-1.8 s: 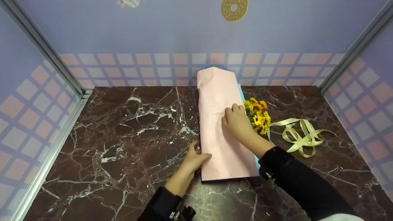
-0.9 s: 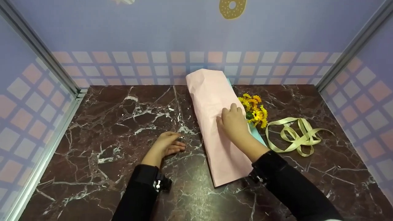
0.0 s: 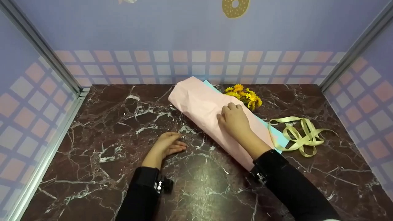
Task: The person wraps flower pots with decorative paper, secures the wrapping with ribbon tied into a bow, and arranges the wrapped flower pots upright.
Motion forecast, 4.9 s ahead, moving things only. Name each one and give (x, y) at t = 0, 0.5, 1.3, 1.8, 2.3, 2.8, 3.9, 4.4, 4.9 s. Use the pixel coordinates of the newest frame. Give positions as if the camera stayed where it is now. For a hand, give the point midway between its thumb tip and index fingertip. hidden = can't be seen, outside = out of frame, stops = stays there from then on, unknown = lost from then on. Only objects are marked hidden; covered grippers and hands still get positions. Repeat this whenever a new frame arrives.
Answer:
bunch of yellow flowers: (244, 97) (245, 97) (239, 94) (229, 92) (217, 94) stops
left hand: (179, 133) (170, 107) (168, 108) (167, 130) (163, 147) (165, 140) (164, 140) (167, 141) (171, 136)
right hand: (219, 113) (224, 113) (224, 111) (222, 111) (217, 116) (218, 116) (212, 116) (214, 114) (210, 115)

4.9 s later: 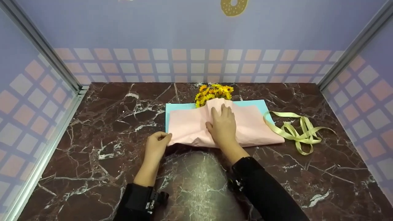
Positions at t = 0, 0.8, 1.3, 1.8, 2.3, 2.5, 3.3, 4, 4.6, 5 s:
left hand: (169, 133) (171, 138) (170, 139) (175, 137) (170, 142) (166, 143) (166, 145) (168, 141) (166, 135) (170, 134)

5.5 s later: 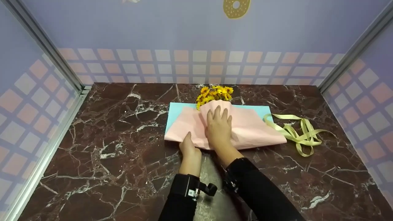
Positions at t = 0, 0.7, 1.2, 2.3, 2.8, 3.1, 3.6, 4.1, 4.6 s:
pink and blue wrapping paper: (219, 125) (222, 125) (224, 128) (229, 128) (229, 128) (229, 128) (232, 125) stops
bunch of yellow flowers: (215, 95) (219, 95) (218, 98) (225, 99) (225, 99) (224, 99) (230, 100) stops
left hand: (186, 130) (186, 124) (189, 121) (204, 118) (196, 114) (200, 112) (212, 109) (217, 111) (220, 114)
right hand: (206, 116) (209, 115) (207, 115) (213, 113) (212, 112) (213, 113) (215, 114) (220, 113) (229, 109)

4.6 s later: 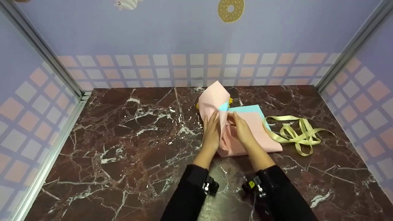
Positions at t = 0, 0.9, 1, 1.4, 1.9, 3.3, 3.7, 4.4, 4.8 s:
bunch of yellow flowers: (230, 101) (198, 106) (197, 105) (198, 106) (198, 105) (206, 96) stops
left hand: (218, 116) (220, 116) (220, 115) (219, 115) (220, 115) (226, 117) stops
right hand: (227, 111) (223, 112) (227, 113) (241, 119) (246, 125) (235, 108) (237, 116) (236, 128) (235, 123)

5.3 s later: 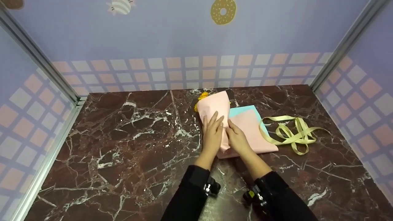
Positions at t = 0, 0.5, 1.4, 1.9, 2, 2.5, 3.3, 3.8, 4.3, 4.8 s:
pink and blue wrapping paper: (228, 126) (227, 127) (217, 132) (217, 132) (217, 132) (220, 132) stops
bunch of yellow flowers: (203, 98) (203, 98) (193, 101) (194, 100) (195, 99) (200, 98) stops
left hand: (220, 118) (207, 119) (196, 125) (195, 124) (195, 124) (202, 124) stops
right hand: (226, 120) (223, 121) (212, 128) (213, 128) (213, 128) (220, 130) (238, 138) (244, 150) (257, 153) (257, 150)

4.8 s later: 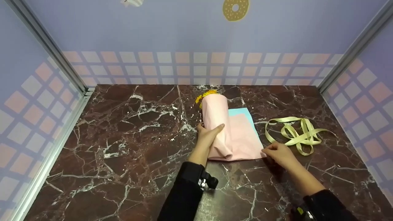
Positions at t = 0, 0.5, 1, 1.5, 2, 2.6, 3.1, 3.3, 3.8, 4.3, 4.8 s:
pink and blue wrapping paper: (227, 130) (227, 130) (228, 130) (228, 129) (228, 130) (227, 128) (221, 128) (218, 128) stops
right hand: (262, 149) (261, 152) (258, 151) (261, 145) (260, 144) (254, 135) (239, 129) (230, 129) (219, 131) (215, 134) (212, 141)

